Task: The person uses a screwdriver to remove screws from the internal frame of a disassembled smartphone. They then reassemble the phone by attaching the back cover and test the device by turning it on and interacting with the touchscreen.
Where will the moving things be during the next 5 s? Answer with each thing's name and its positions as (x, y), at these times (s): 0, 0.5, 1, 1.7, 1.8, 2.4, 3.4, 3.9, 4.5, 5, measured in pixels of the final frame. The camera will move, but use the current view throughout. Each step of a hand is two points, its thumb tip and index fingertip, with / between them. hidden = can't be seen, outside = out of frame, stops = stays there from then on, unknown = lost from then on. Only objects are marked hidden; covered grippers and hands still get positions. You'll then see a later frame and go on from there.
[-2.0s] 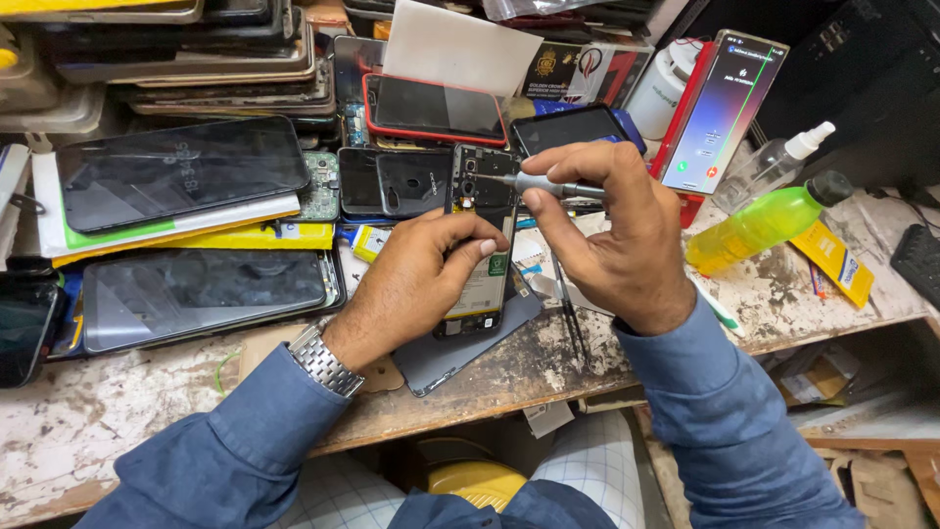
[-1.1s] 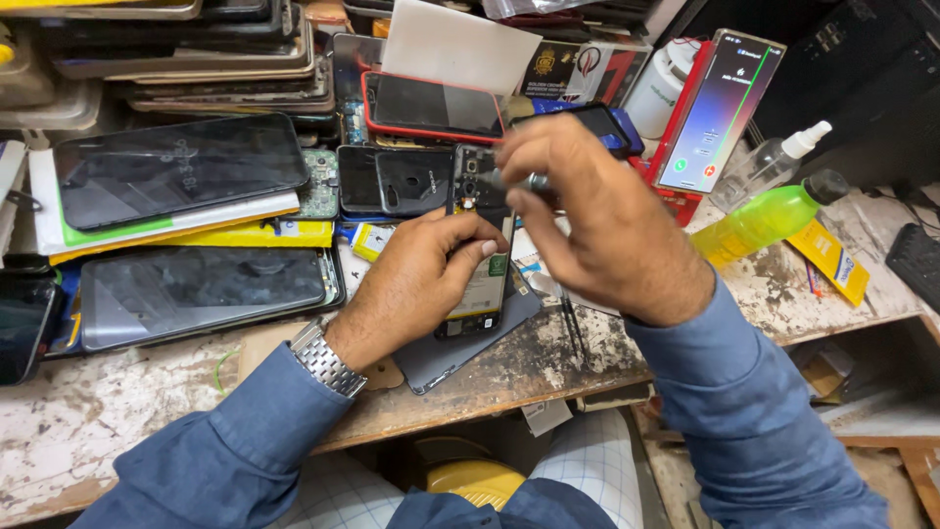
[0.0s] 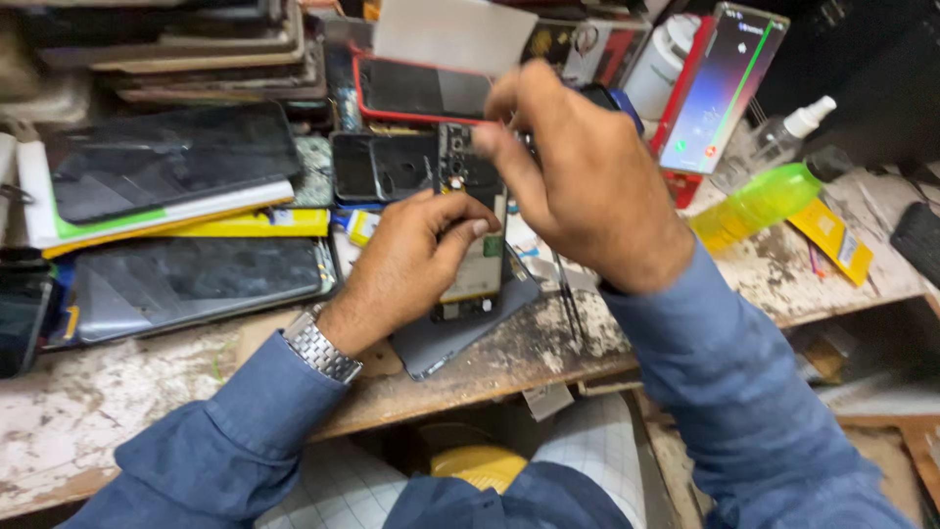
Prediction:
opened smartphone with exposed battery: (470, 222) (469, 220) (469, 223) (464, 188) (463, 190) (445, 187) (469, 207) (472, 207) (474, 210) (431, 174)
silver precision screwdriver: (514, 138) (499, 149) (507, 121) (689, 183) (680, 208) (687, 183) (602, 208) (572, 211) (588, 201) (580, 258)
left hand: (481, 226)/(488, 225) (476, 226)/(486, 222) (476, 230)/(484, 225) (475, 196)/(486, 189) (475, 202)/(487, 193) (460, 187)/(467, 180) (480, 204)/(495, 203) (482, 211)/(495, 206) (480, 212)/(500, 187) (443, 197)/(450, 132)
right hand: (485, 132)/(500, 101) (486, 170)/(477, 119) (486, 126)/(494, 91) (679, 175)/(705, 139) (688, 169)/(709, 137) (674, 175)/(707, 126) (568, 207)/(646, 164) (538, 220)/(604, 174) (571, 202)/(635, 166) (570, 269)/(605, 238)

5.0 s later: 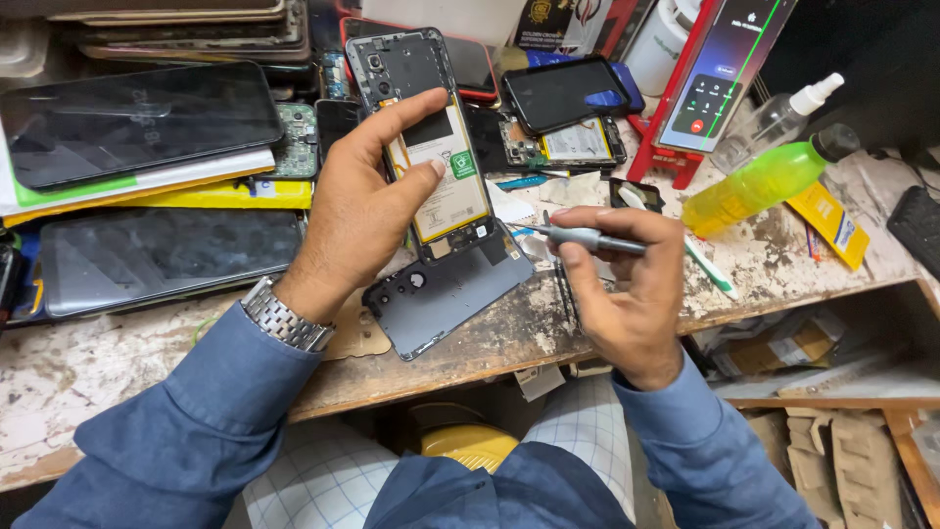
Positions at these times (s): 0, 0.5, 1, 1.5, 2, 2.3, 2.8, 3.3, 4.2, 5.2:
opened smartphone with exposed battery: (425, 144) (426, 145) (418, 139) (412, 133) (409, 132) (404, 130) (407, 136) (410, 149) (411, 148) (461, 187)
silver precision screwdriver: (579, 237) (552, 240) (533, 220) (522, 206) (523, 210) (524, 209) (523, 205) (551, 278) (534, 277) (547, 217)
left hand: (437, 170)/(445, 99) (440, 172)/(451, 102) (428, 164)/(439, 97) (419, 155)/(429, 84) (421, 158)/(432, 86) (421, 150)/(423, 77) (420, 157)/(425, 82) (415, 161)/(417, 90) (417, 156)/(419, 85) (479, 189)/(487, 185)
right hand: (568, 248)/(605, 215) (539, 251)/(561, 220) (537, 232)/(550, 207) (525, 235)/(543, 199) (515, 223)/(531, 202) (521, 228)/(518, 197) (514, 210)/(509, 168) (542, 281)/(555, 260) (530, 284)/(540, 261) (543, 230)/(567, 212)

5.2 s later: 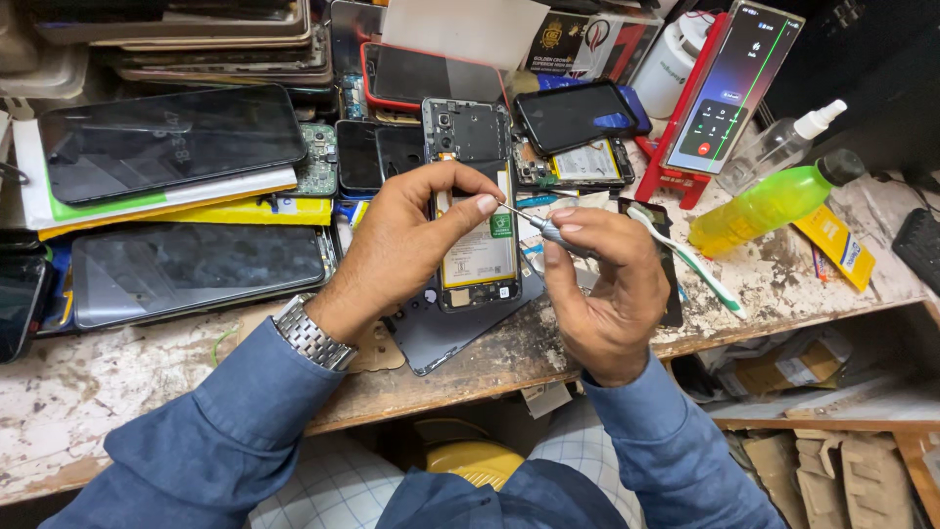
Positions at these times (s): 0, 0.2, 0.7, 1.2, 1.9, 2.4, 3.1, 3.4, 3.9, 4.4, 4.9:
opened smartphone with exposed battery: (472, 203) (471, 205) (472, 206) (452, 181) (452, 175) (446, 174) (440, 168) (437, 170) (436, 169) (431, 169) (426, 164)
silver precision screwdriver: (555, 232) (559, 231) (558, 232) (553, 259) (515, 269) (514, 259) (507, 254) stops
left hand: (490, 205)/(497, 201) (489, 206)/(497, 201) (490, 207)/(497, 205) (466, 197)/(475, 141) (457, 202)/(472, 135) (447, 201)/(464, 134) (444, 199)/(459, 133) (440, 196)/(454, 131) (436, 197)/(453, 130) (433, 196)/(447, 124) (427, 190)/(434, 120)
right hand: (551, 245)/(574, 228) (551, 243)/(574, 225) (549, 242)/(573, 222) (545, 268)/(564, 250) (521, 285)/(525, 269) (530, 281)/(542, 251) (518, 271)/(507, 244) (510, 272)/(500, 251) (507, 261)/(502, 232) (487, 267)/(486, 234) (500, 259)/(508, 232)

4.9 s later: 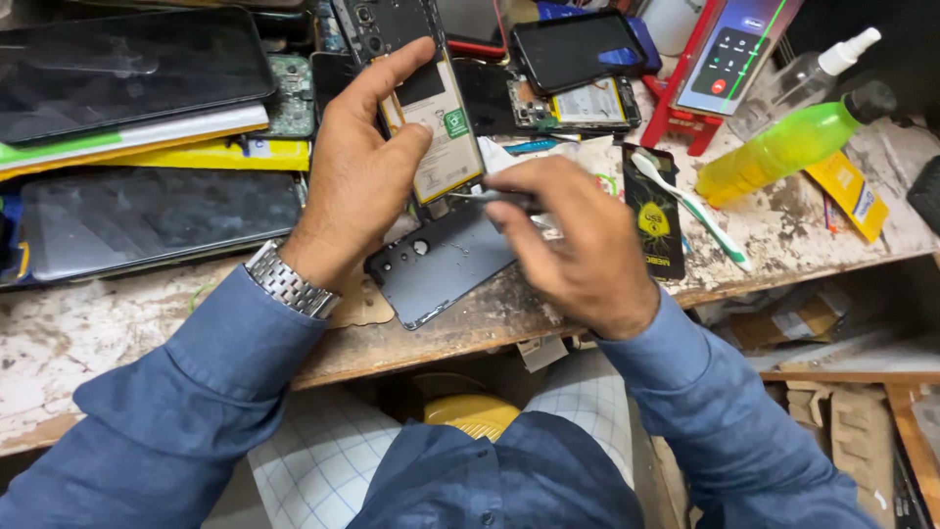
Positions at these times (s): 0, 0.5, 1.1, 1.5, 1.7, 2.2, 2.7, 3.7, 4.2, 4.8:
opened smartphone with exposed battery: (417, 98) (406, 99) (470, 151) (473, 153) (471, 151) (466, 148) (443, 117) (435, 107) (428, 105) (421, 102)
silver precision screwdriver: (502, 198) (529, 246) (582, 166) (579, 169) (574, 166) (566, 175) (557, 225) (492, 210) (480, 205) (483, 213)
left hand: (419, 129)/(427, 46) (422, 110)/(426, 43) (486, 155)/(506, 133) (489, 156)/(505, 138) (488, 148)/(498, 140) (486, 149)/(496, 140) (448, 142)/(462, 65) (437, 138)/(448, 47) (431, 133)/(441, 45) (423, 133)/(436, 41)
right hand: (499, 208)/(509, 177) (522, 250)/(534, 232) (586, 163)/(618, 141) (581, 164)/(614, 145) (578, 162)/(607, 142) (557, 180)/(591, 158) (544, 231)/(569, 202) (489, 238)/(488, 202) (492, 231)/(481, 196) (478, 224)/(471, 186)

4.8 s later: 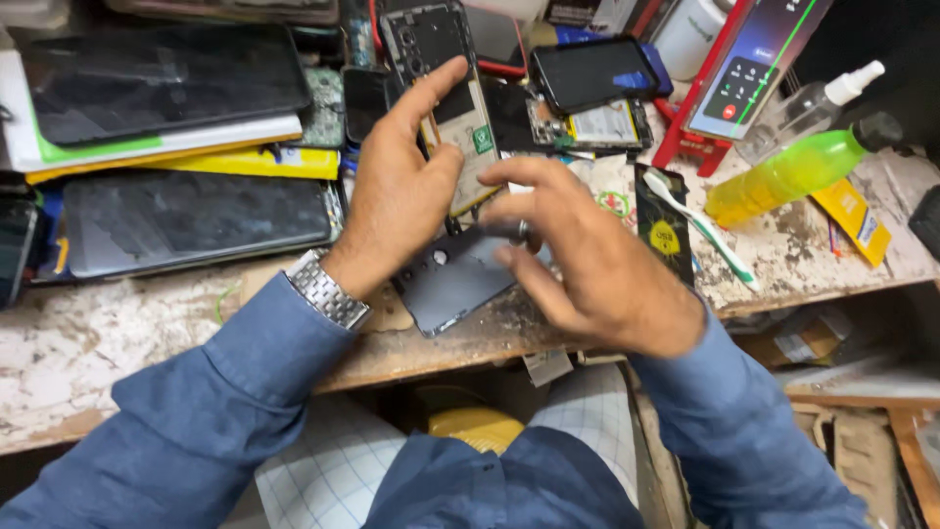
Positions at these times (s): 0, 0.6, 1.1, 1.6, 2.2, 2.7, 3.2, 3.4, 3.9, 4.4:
opened smartphone with exposed battery: (444, 118) (439, 117) (437, 119) (445, 127) (451, 126) (450, 128) (455, 131) (468, 138) (494, 163) (491, 168)
silver precision screwdriver: (507, 226) (510, 223) (494, 221) (566, 287) (590, 273) (580, 248) (581, 244) (610, 221) (603, 192) (590, 203)
left hand: (444, 147)/(460, 60) (439, 141)/(450, 52) (436, 147)/(446, 60) (446, 138)/(449, 61) (456, 148)/(469, 73) (459, 153)/(472, 77) (462, 156)/(478, 80) (481, 160)/(504, 119) (519, 176)/(526, 171) (512, 178)/(520, 172)
right hand: (501, 237)/(497, 200) (489, 242)/(495, 204) (485, 236)/(488, 191) (551, 290)/(582, 266) (574, 279)/(612, 260) (573, 257)/(607, 236) (576, 254)/(610, 232) (605, 226)/(639, 208) (600, 200)/(639, 183) (581, 217)/(621, 206)

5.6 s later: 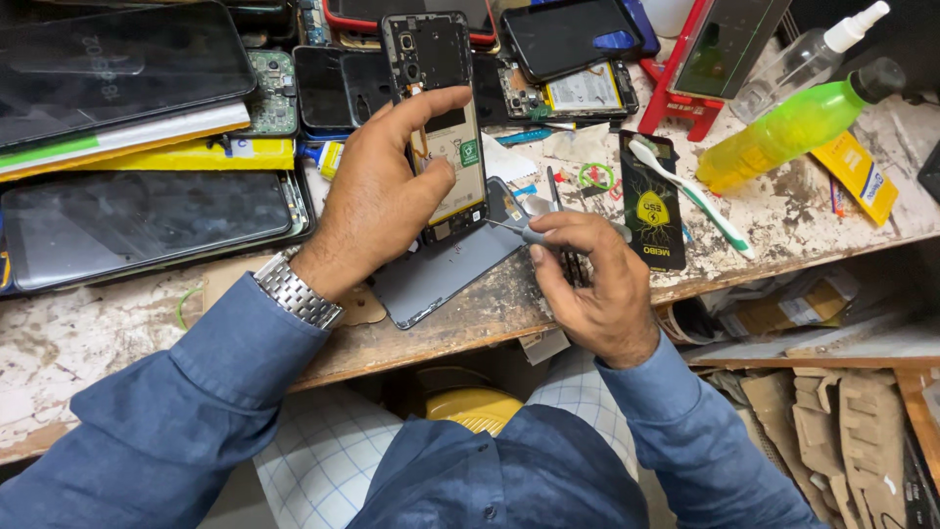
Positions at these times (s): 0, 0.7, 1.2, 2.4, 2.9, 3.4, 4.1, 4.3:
opened smartphone with exposed battery: (436, 129) (438, 133) (433, 132) (420, 115) (399, 99) (413, 111) (465, 158) (463, 158)
silver precision screwdriver: (538, 237) (529, 226) (522, 228) (520, 219) (504, 256) (547, 230) (582, 179) (576, 181)
left hand: (443, 168)/(461, 95) (444, 170)/(463, 97) (441, 167)/(459, 95) (431, 149)/(444, 58) (409, 125)/(413, 38) (437, 121)/(449, 96) (482, 161)/(491, 155) (480, 162)/(490, 154)
right hand: (536, 251)/(555, 234) (530, 237)/(534, 207) (533, 246)/(524, 211) (512, 226)/(515, 201) (499, 258)/(511, 230) (538, 238)/(565, 208) (571, 185)/(612, 157) (565, 188)/(606, 157)

